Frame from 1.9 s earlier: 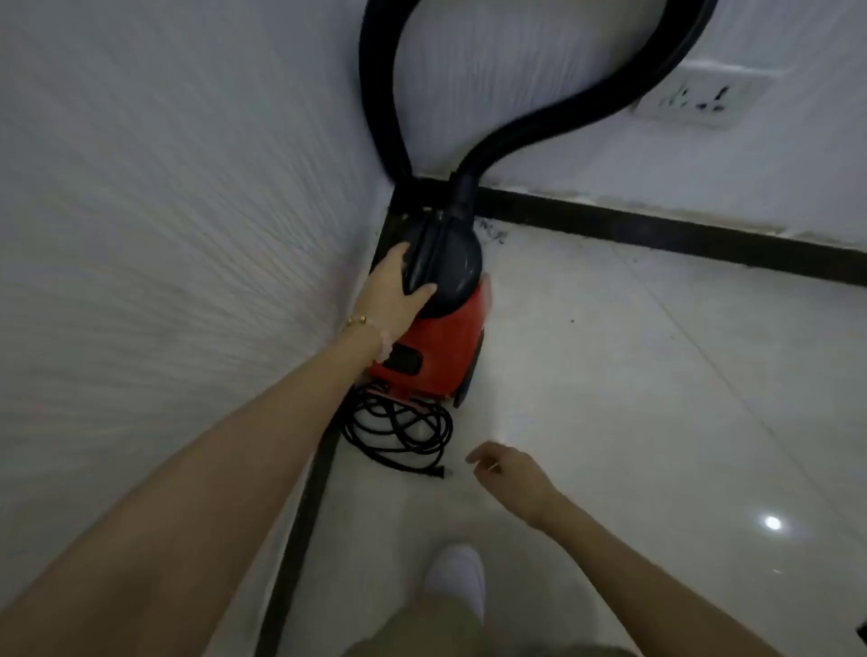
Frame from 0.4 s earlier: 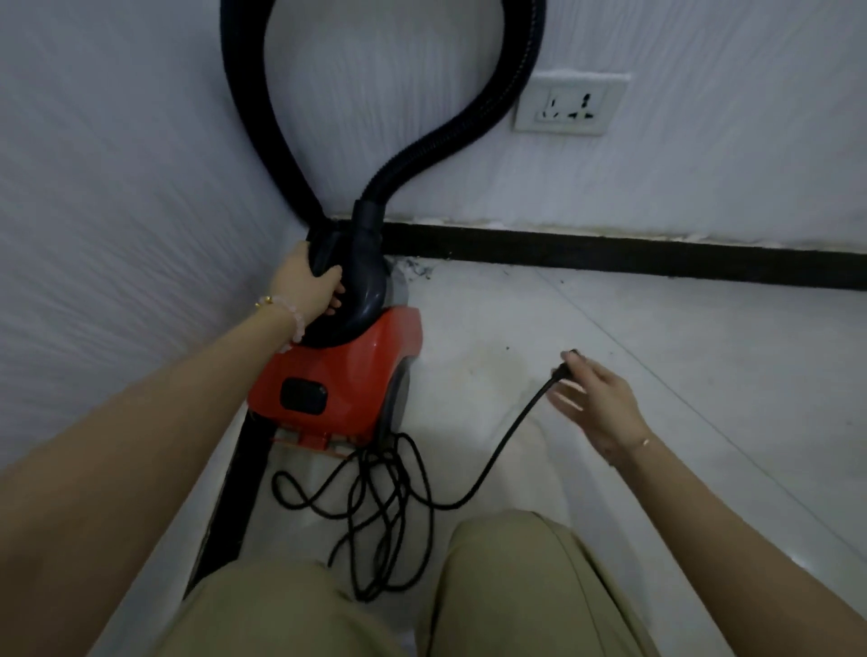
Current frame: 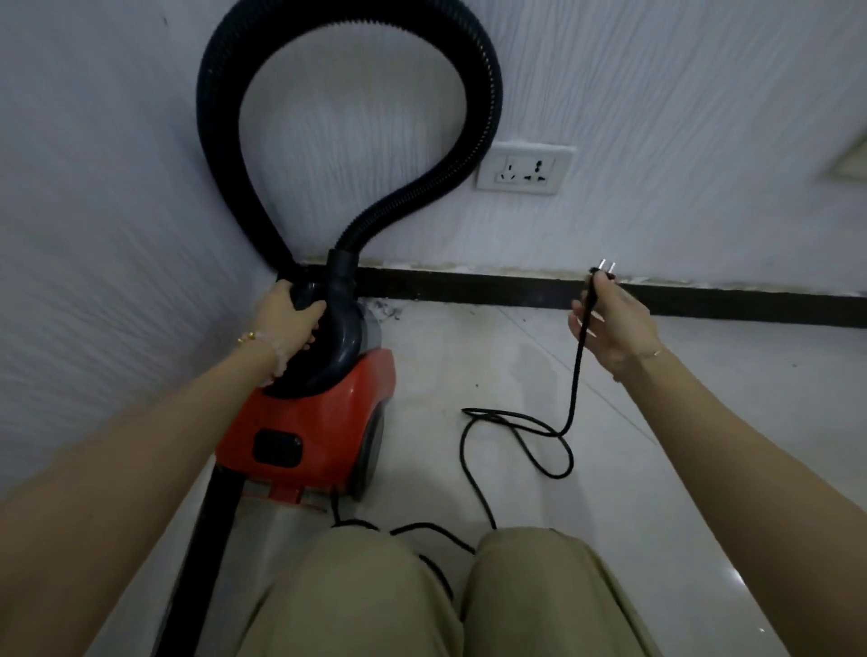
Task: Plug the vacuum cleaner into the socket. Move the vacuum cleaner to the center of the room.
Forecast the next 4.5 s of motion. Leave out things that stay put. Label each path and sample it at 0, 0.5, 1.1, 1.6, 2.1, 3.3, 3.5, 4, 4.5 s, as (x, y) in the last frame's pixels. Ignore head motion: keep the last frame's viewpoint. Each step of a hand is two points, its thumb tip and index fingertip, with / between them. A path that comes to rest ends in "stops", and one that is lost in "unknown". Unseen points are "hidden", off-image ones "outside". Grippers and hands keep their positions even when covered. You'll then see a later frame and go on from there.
red and black vacuum cleaner: (312, 390) (312, 384) (336, 356) (334, 362) (332, 370) (346, 354) (348, 354) (344, 359) (335, 380)
black power plug with cord: (600, 278) (545, 225) (542, 192) (535, 182) (534, 178) stops
black ribbed vacuum hose: (359, 7) (359, 7) (359, 7) (359, 7) (359, 7) (359, 7) (359, 7) (359, 7) (351, 37)
left hand: (323, 299)/(315, 293) (322, 300)/(309, 297) (352, 280)/(345, 285) (348, 283)/(344, 283) (342, 289)/(336, 285) (344, 290)/(340, 279) (345, 291)/(339, 282) (349, 284)/(342, 272) (354, 309)/(346, 308)
right hand: (593, 277)/(582, 286) (540, 236)/(533, 236) (538, 202)/(531, 213) (536, 193)/(528, 201) (535, 185)/(529, 189) (534, 181)/(531, 182) (534, 182)/(530, 183) (522, 179)/(542, 178) (224, 65)/outside

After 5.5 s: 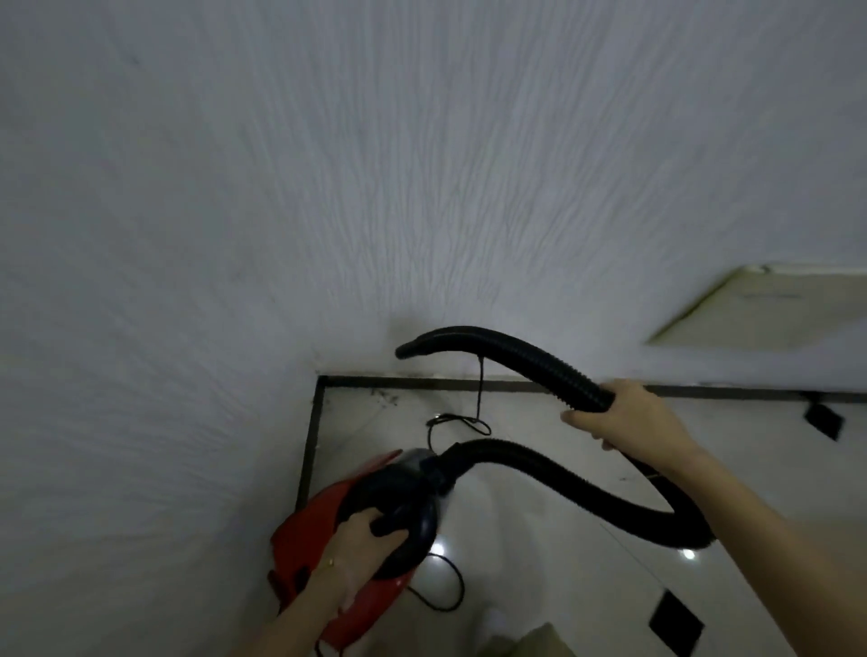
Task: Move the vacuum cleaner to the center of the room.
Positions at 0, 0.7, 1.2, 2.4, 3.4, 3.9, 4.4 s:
red and black vacuum cleaner: (359, 535) outside (679, 653) outside outside outside outside
black ribbed vacuum hose: (637, 433) hidden outside outside outside outside outside
left hand: (406, 529)/(399, 535) outside outside/(760, 611) outside outside outside outside

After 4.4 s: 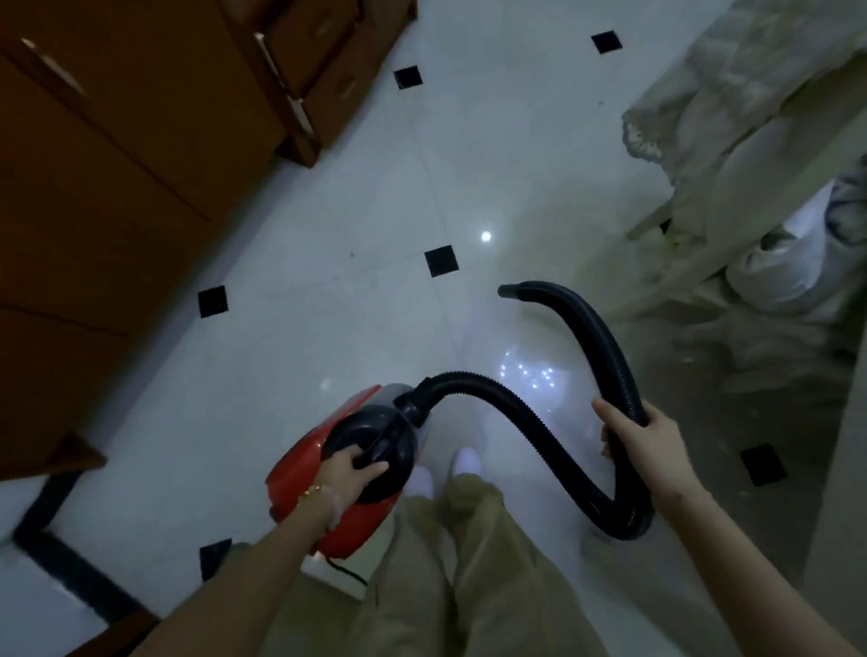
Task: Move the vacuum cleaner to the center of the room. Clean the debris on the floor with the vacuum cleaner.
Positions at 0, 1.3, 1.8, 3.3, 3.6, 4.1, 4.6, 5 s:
red and black vacuum cleaner: (349, 463) (481, 385) (475, 389) (466, 394) (466, 394) (469, 388) stops
black ribbed vacuum hose: (630, 440) (611, 470) (584, 452) (536, 404) (545, 417) (585, 437) (605, 434) (609, 439)
left hand: (386, 467)/(359, 452) (502, 402)/(497, 388) (487, 400)/(482, 391) (458, 419)/(431, 381) (442, 402)/(436, 383) (500, 399)/(503, 384) (625, 426)/(616, 423) (630, 433)/(631, 414)
right hand: (591, 402)/(599, 415) (596, 455)/(598, 466) (567, 438)/(572, 441) (522, 401)/(527, 400) (532, 410)/(537, 407) (572, 428)/(570, 434) (590, 433)/(585, 436) (598, 436)/(593, 440)

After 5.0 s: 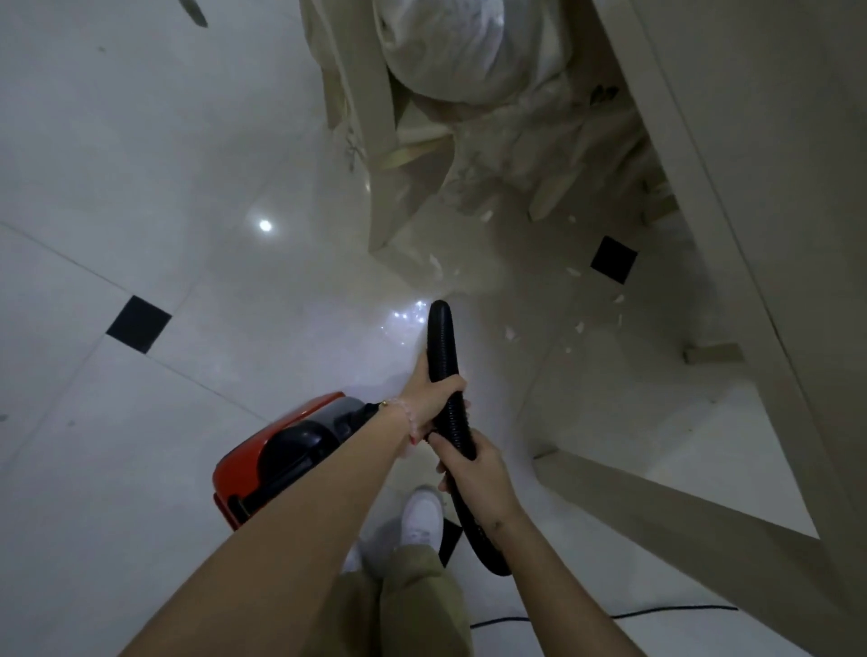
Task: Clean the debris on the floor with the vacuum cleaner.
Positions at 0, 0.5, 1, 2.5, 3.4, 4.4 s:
black ribbed vacuum hose: (451, 417) (449, 401) (450, 394) (444, 387) (466, 367) (408, 469)
left hand: (467, 386)/(455, 355) (460, 372)/(447, 351) (463, 372)/(451, 340) (463, 360)/(452, 334) (477, 339)/(461, 307) (434, 409)/(419, 373)
right hand: (432, 433)/(434, 440) (434, 417)/(444, 432) (430, 409)/(441, 425) (436, 400)/(437, 409) (462, 366)/(456, 394) (404, 496)/(395, 509)

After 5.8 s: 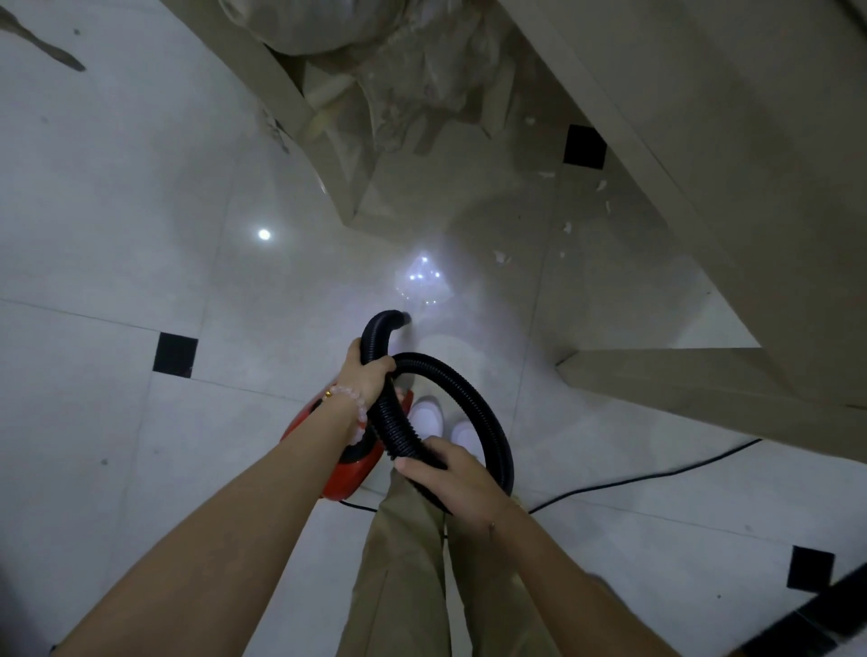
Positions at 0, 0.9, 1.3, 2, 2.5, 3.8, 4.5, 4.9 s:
black ribbed vacuum hose: (393, 423) (393, 425) (418, 399) (441, 390) (447, 385) (468, 358) (485, 315) (485, 306)
left hand: (392, 363)/(382, 343) (392, 367)/(372, 343) (421, 342)/(409, 320) (458, 343)/(463, 320) (459, 337)/(462, 319) (479, 319)/(478, 301) (503, 286)/(492, 266) (499, 272)/(488, 256)
right hand: (394, 456)/(400, 468) (391, 456)/(395, 465) (414, 425)/(415, 433) (433, 418)/(430, 428) (440, 409)/(437, 419) (460, 379)/(459, 397) (477, 327)/(469, 353) (480, 315)/(472, 340)

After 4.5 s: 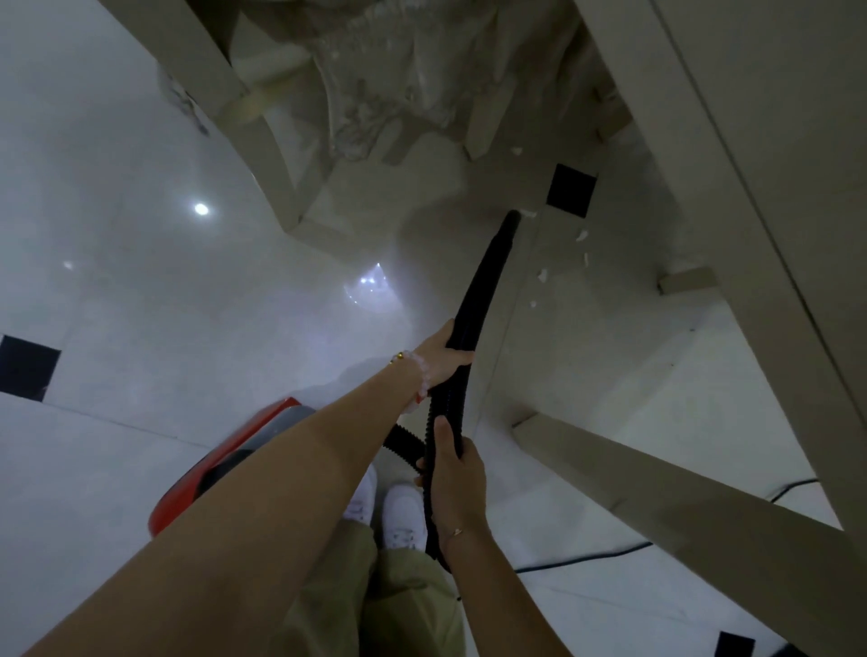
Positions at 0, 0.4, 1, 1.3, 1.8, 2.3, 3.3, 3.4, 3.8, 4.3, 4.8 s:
black ribbed vacuum hose: (448, 393) (450, 380) (440, 369) (439, 353) (441, 313) (445, 315) (486, 405) (488, 409) (492, 411) (486, 413) (488, 390)
left hand: (476, 357)/(462, 324) (471, 337)/(458, 311) (454, 323)/(443, 304) (456, 316)/(442, 289) (453, 287)/(438, 258) (457, 289)/(438, 255) (506, 382)/(495, 340) (510, 386)/(499, 344) (517, 391)/(509, 348) (512, 389)/(500, 346) (510, 360)/(497, 321)
right hand: (438, 414)/(423, 446) (444, 397)/(429, 428) (431, 383)/(420, 408) (430, 364)/(420, 390) (440, 320)/(430, 348) (444, 321)/(433, 350) (484, 415)/(459, 431) (488, 419)/(463, 431) (491, 423)/(464, 433) (487, 422)/(461, 441) (489, 396)/(464, 417)

